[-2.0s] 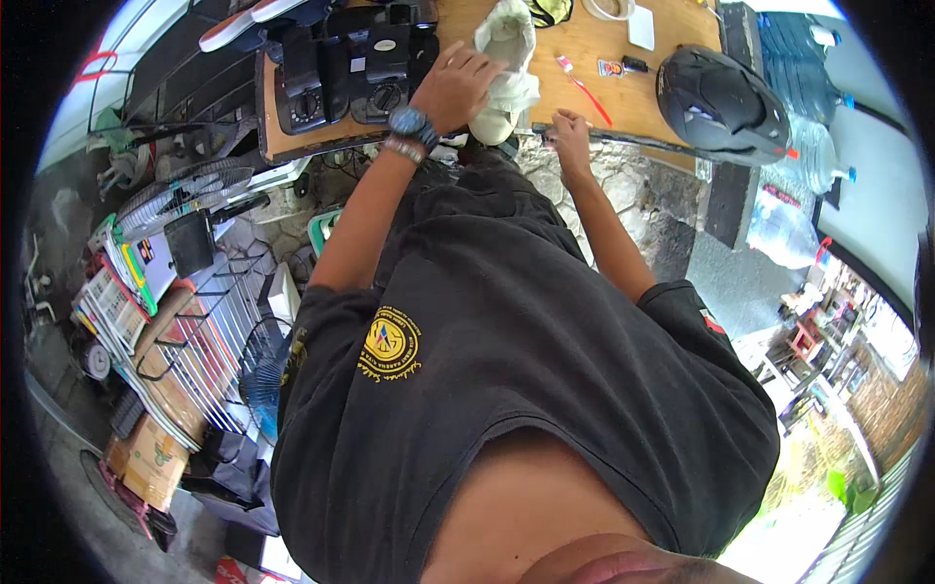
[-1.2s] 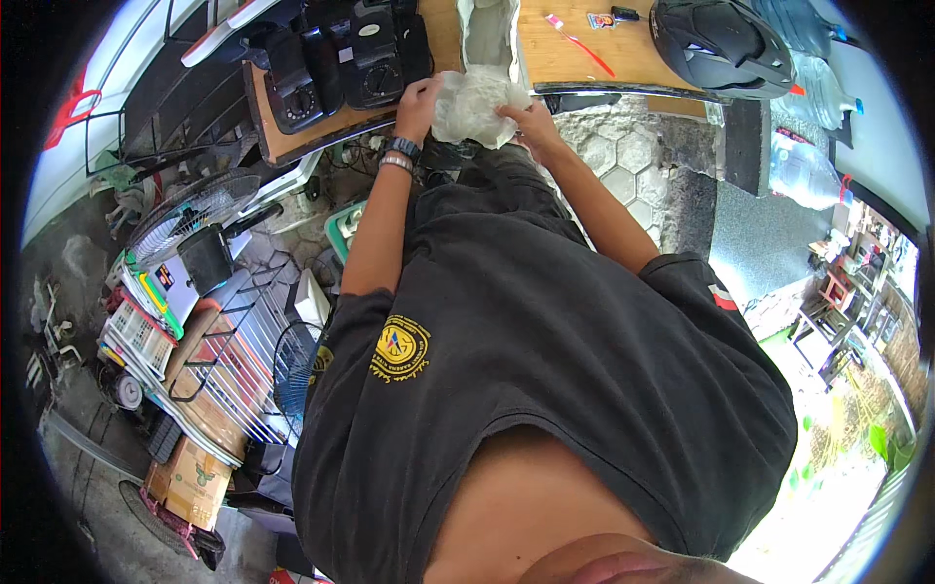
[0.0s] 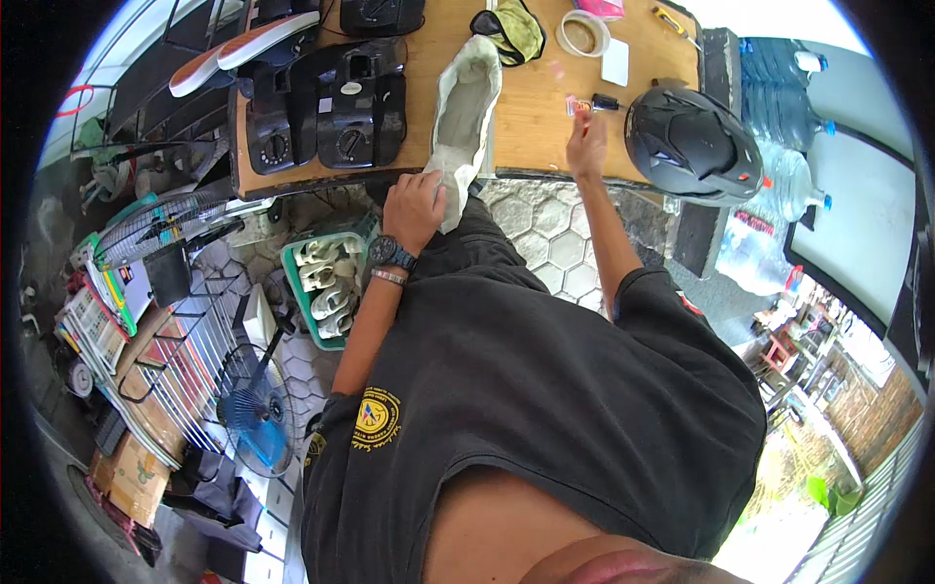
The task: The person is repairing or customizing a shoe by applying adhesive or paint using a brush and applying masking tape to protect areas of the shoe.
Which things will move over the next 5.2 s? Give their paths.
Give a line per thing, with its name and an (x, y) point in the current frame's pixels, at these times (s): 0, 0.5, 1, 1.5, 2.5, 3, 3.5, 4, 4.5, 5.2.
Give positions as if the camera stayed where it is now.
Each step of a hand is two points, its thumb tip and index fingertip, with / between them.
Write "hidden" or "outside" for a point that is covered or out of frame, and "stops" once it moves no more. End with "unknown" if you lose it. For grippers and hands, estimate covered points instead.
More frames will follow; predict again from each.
white sneaker: (463, 128) (462, 122) (463, 122) (461, 124) (461, 135) (460, 141) (457, 148) (460, 140) stops
red-handled toothbrush: (581, 117) (595, 60) (493, 144) (537, 105) (604, 53) (486, 138) (446, 196) (446, 201) (596, 62) (605, 51)
left hand: (444, 190)/(439, 175) (460, 206)/(453, 185) (459, 208)/(455, 185) (455, 212)/(456, 184) (412, 212)/(403, 203) (419, 225)/(412, 208) (408, 220)/(402, 212) (425, 214)/(409, 224) (406, 216)/(408, 216) (468, 221)/(443, 221)
right hand: (576, 116)/(579, 111) (592, 69)/(591, 61) (526, 143)/(517, 137) (595, 71)/(595, 60) (609, 63)/(611, 53) (522, 156)/(512, 144) (480, 202)/(476, 191) (473, 204)/(468, 193) (593, 74)/(597, 65) (607, 58)/(610, 49)

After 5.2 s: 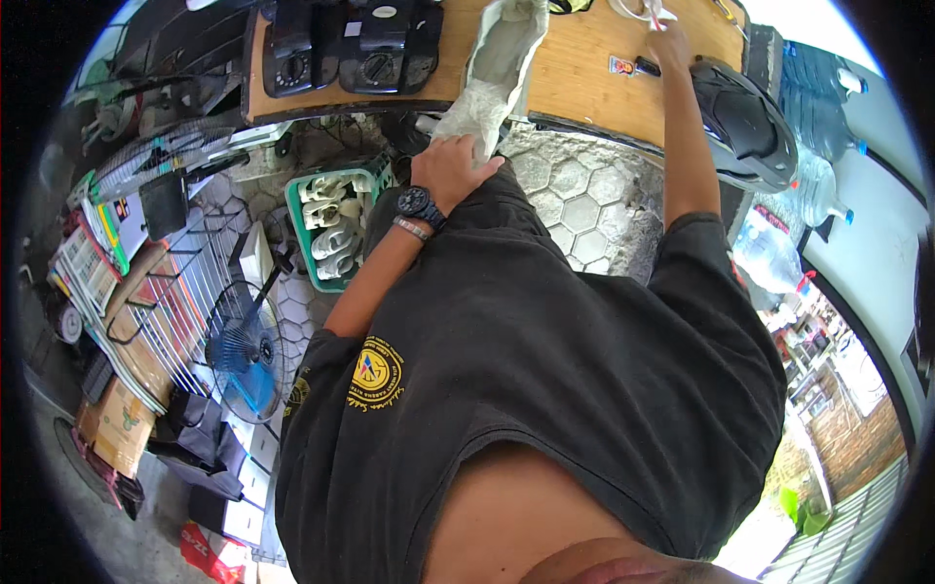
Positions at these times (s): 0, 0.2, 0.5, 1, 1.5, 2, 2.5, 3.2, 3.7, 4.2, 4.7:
red-handled toothbrush: (653, 19) (640, 15) (589, 68) (488, 153) (468, 158) (481, 167) (479, 151) (564, 90) (619, 56) (513, 165) (509, 143)
left hand: (495, 160)/(468, 158) (497, 156)/(475, 155) (474, 146)/(462, 142) (418, 137)/(413, 128) (433, 159)/(441, 139) (413, 154)/(417, 143) (408, 153)/(409, 142) (475, 187)/(455, 173) (471, 168)/(459, 160) (475, 162)/(468, 147) (399, 151)/(398, 143)
right hand: (654, 26)/(657, 18) (649, 25)/(651, 17) (598, 98)/(599, 87) (504, 187)/(503, 170) (487, 182)/(489, 168) (492, 176)/(492, 162) (498, 159)/(493, 150) (657, 27)/(663, 23) (619, 67)/(623, 60) (525, 171)/(518, 160) (525, 150)/(518, 141)

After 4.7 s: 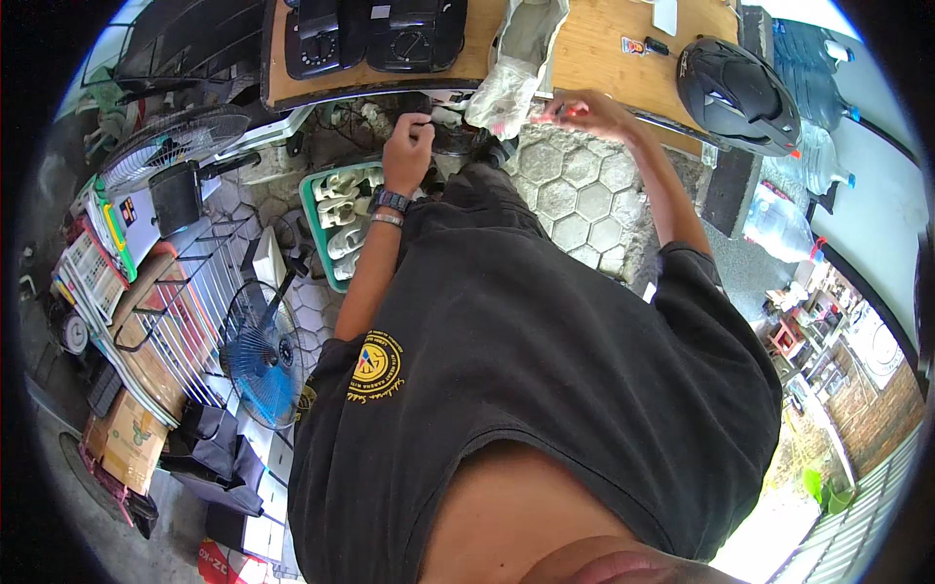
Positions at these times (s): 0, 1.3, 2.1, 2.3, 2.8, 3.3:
white sneaker: (520, 58) (517, 61) (529, 43) stops
red-handled toothbrush: (538, 118) (534, 136) (572, 58) (570, 51) (562, 72) (555, 116)
left hand: (431, 126)/(427, 120) (452, 115)/(466, 116) (467, 82)/(493, 75) (396, 138)/(415, 130) (379, 214)/(377, 203) (371, 222)/(369, 217)
right hand: (554, 123)/(546, 116) (557, 137)/(548, 133) (596, 75)/(591, 60) (588, 66)/(582, 52) (582, 84)/(572, 73) (569, 128)/(570, 119)

